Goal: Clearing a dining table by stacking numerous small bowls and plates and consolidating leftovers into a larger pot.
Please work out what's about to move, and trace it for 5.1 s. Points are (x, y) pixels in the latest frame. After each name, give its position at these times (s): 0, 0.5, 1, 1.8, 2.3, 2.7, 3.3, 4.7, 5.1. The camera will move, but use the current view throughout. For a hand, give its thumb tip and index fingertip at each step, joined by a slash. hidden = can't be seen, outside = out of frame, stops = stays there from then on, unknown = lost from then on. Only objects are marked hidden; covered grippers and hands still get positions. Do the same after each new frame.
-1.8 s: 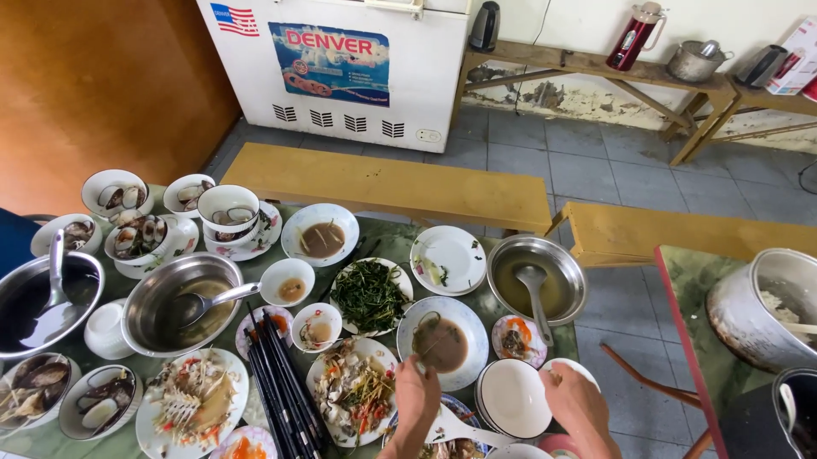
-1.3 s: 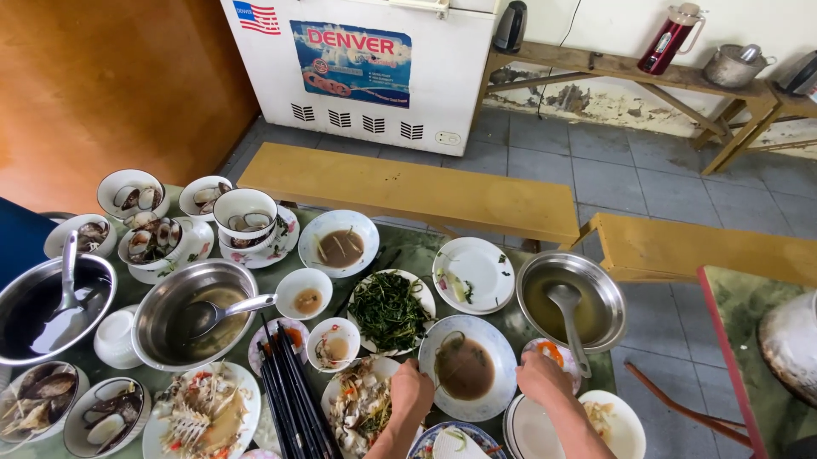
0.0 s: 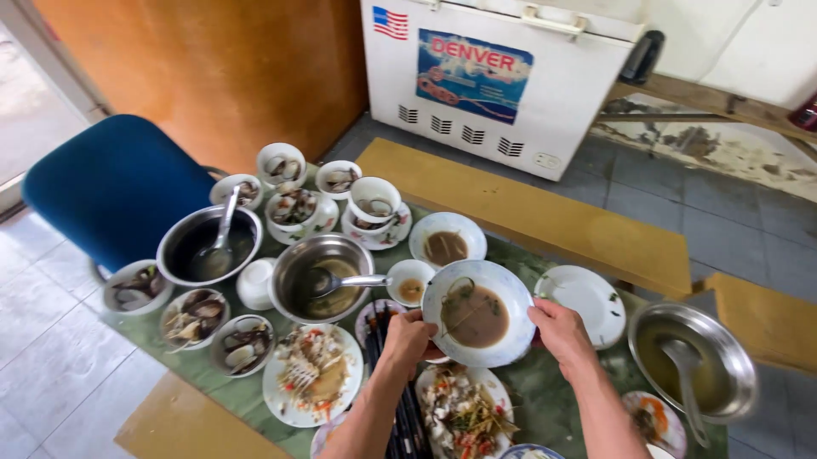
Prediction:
blue-patterned shallow dish: (477, 312) (322, 261) (271, 254) (277, 242) (298, 253) (308, 250) (285, 231) (493, 300) (564, 388)
metal serving ladle: (340, 282) (345, 285) (351, 287) (347, 276) (342, 261) (352, 257) (357, 281) (343, 287) (343, 287)
left hand: (435, 328)/(441, 315) (289, 284)/(293, 274) (240, 277)/(259, 265) (250, 263)/(254, 248) (269, 270)/(282, 258) (278, 263)/(287, 250) (255, 256)/(265, 245) (456, 314)/(460, 305) (516, 409)/(526, 407)
right hand: (530, 308)/(533, 301) (389, 270)/(389, 268) (371, 294)/(369, 290) (374, 300)/(376, 296) (354, 272)/(353, 269) (389, 274)/(383, 277) (393, 291)/(385, 288) (545, 316)/(549, 299) (631, 408)/(621, 406)

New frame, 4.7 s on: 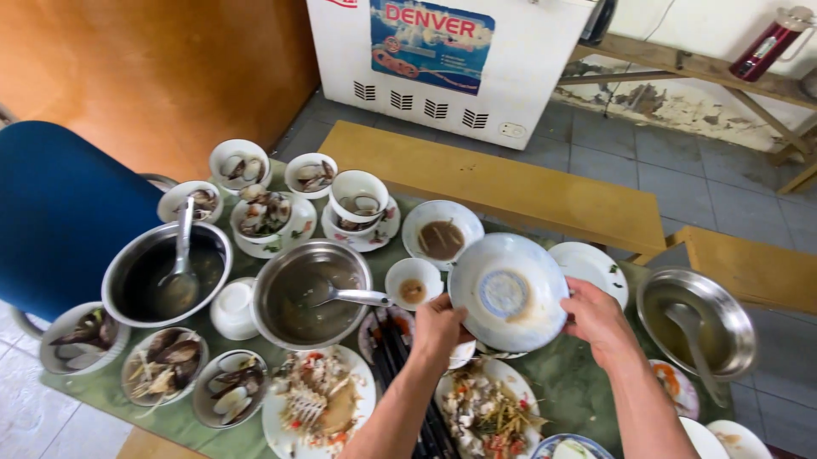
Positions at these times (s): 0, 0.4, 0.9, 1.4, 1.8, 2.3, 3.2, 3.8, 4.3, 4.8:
blue-patterned shallow dish: (508, 292) (586, 367) (583, 356) stops
blue-patterned shallow dish: (442, 233) (442, 233) (442, 233) (442, 233) (442, 233) (452, 227) (345, 255) (290, 248) (337, 261) (518, 306)
left hand: (465, 308)/(465, 297) (532, 392)/(540, 387) (537, 430)/(515, 413) (506, 325)/(518, 345) (409, 245)/(403, 246) (414, 237)/(415, 246) (293, 259)/(298, 257) (258, 269)/(262, 256) (285, 264)/(287, 251) (459, 286)/(466, 291)
right hand: (561, 300)/(560, 280) (646, 375)/(636, 375) (639, 380)/(628, 385) (573, 299)/(562, 296) (483, 250)/(487, 248) (486, 246)/(492, 245) (392, 257)/(388, 254) (338, 255)/(329, 246) (389, 268)/(385, 269) (562, 318)/(566, 314)

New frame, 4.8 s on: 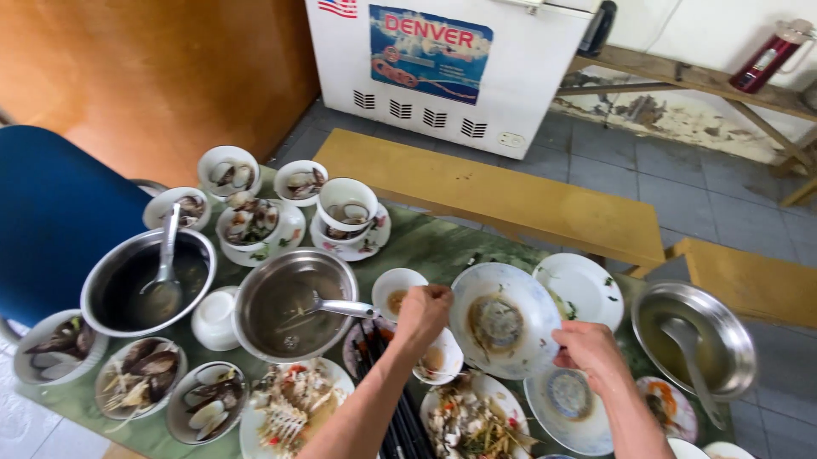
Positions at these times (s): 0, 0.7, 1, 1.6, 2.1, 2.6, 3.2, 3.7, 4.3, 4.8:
blue-patterned shallow dish: (506, 320) (583, 387) (562, 370) stops
metal serving ladle: (320, 305) (320, 305) (320, 305) (320, 305) (320, 305) (320, 305) (320, 305) (326, 301) (333, 297) (279, 301)
plain white plate: (489, 322) (489, 322) (489, 322) (489, 322) (489, 324) (485, 303) (445, 253) (288, 282) (250, 312) (237, 308)
left hand: (446, 297)/(454, 303) (517, 375)/(524, 384) (516, 371)/(505, 378) (522, 376)/(513, 385) (485, 356)/(486, 368) (478, 348)/(489, 360) (403, 281)/(417, 270) (247, 307)/(250, 292) (226, 325)/(227, 309) (247, 322)/(243, 299)
right hand: (553, 332)/(558, 328) (636, 400)/(631, 409) (639, 406)/(632, 413) (589, 336)/(585, 350) (529, 319)/(534, 330) (523, 291)/(529, 290) (497, 244)/(498, 244) (352, 305)/(353, 298) (366, 298)/(366, 305) (316, 312)/(314, 312)

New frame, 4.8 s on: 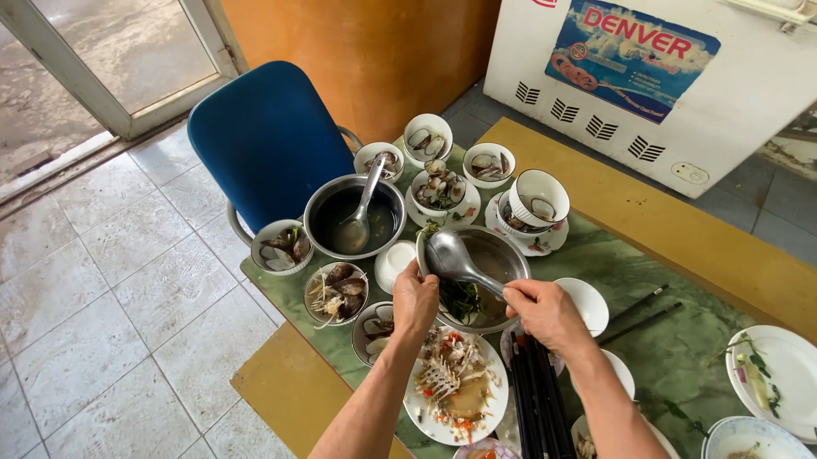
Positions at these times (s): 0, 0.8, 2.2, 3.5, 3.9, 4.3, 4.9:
metal serving ladle: (472, 273) (501, 274) (502, 305) stops
plain white plate: (431, 265) (439, 249) (630, 314) (790, 390) (714, 364) (725, 360) (725, 360)
white plate with green scraps: (775, 379) (775, 379) (775, 379) (777, 393) (708, 367) (719, 364) (719, 364)
left hand: (435, 281)/(429, 258) (420, 255)/(422, 229) (575, 296)/(581, 292) (738, 393)/(738, 391) (671, 367)/(657, 366) (630, 310)/(617, 299) (548, 291)/(545, 280)
right hand: (506, 295)/(498, 294) (534, 307)/(520, 318) (693, 331)/(683, 329) outside (763, 381)/(761, 378) (730, 334)/(715, 328) (590, 319)/(587, 331)

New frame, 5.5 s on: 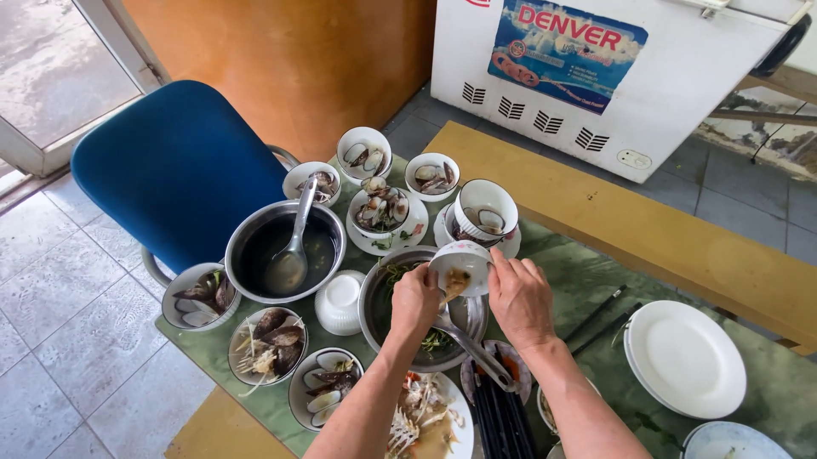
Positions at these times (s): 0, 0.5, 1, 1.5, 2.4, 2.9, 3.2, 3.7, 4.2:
metal serving ladle: (460, 337) (460, 337) (460, 337) (460, 337) (460, 337) (460, 337) (460, 337) (447, 310) (455, 295)
small sauce bowl with pink flowers: (461, 269) (449, 257) (525, 286) (544, 305) (559, 308) stops
small sauce bowl with red flowers: (557, 405) (557, 405) (557, 405) (572, 407) (479, 282) (444, 272) (441, 278) (397, 255) (405, 265)
left hand: (435, 274)/(435, 267) (414, 277)/(411, 251) (488, 277)/(490, 288) (511, 315)/(517, 322) (453, 275)/(455, 273) (415, 282)/(416, 253) (420, 268)/(423, 258) (374, 267)/(379, 256) (385, 273)/(382, 255)
right hand: (493, 267)/(494, 250) (486, 265)/(481, 244) (563, 280)/(557, 303) (590, 394)/(576, 395) (507, 283)/(499, 261) (469, 289)/(457, 268) (462, 280)/(466, 263) (473, 330)/(464, 320) (475, 320)/(471, 309)

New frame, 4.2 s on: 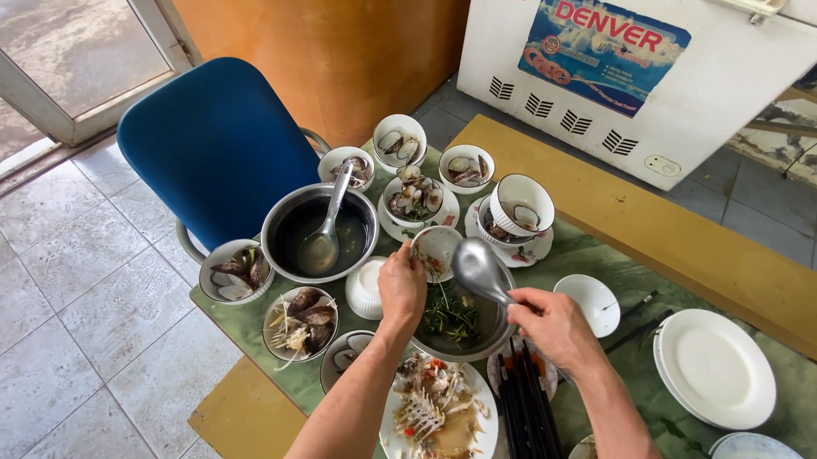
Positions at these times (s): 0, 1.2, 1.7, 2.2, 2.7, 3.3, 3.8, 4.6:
metal serving ladle: (493, 286) (481, 316) (495, 343) (498, 331) stops
small sauce bowl with pink flowers: (588, 305) (588, 305) (588, 305) (588, 305) (592, 318) (611, 336) stops
small sauce bowl with red flowers: (437, 254) (469, 252) (525, 274) (592, 302) (595, 311) (616, 331) stops
ribbed white bowl with dark rim: (522, 207) (522, 207) (522, 207) (522, 207) (522, 207) (518, 206) (510, 227) (459, 243)
left hand: (412, 261)/(410, 243) (442, 251)/(441, 230) (492, 280)/(505, 267) (558, 303)/(554, 288) (559, 316)/(552, 309) (511, 212)/(485, 220) (486, 237)/(477, 229) (427, 254)/(435, 216)
right hand: (507, 313)/(502, 302) (492, 328)/(493, 325) (508, 317)/(496, 324) (602, 316)/(614, 310) (610, 328)/(616, 306) (625, 312)/(629, 298) (523, 255)/(520, 232) (432, 295)/(435, 283)

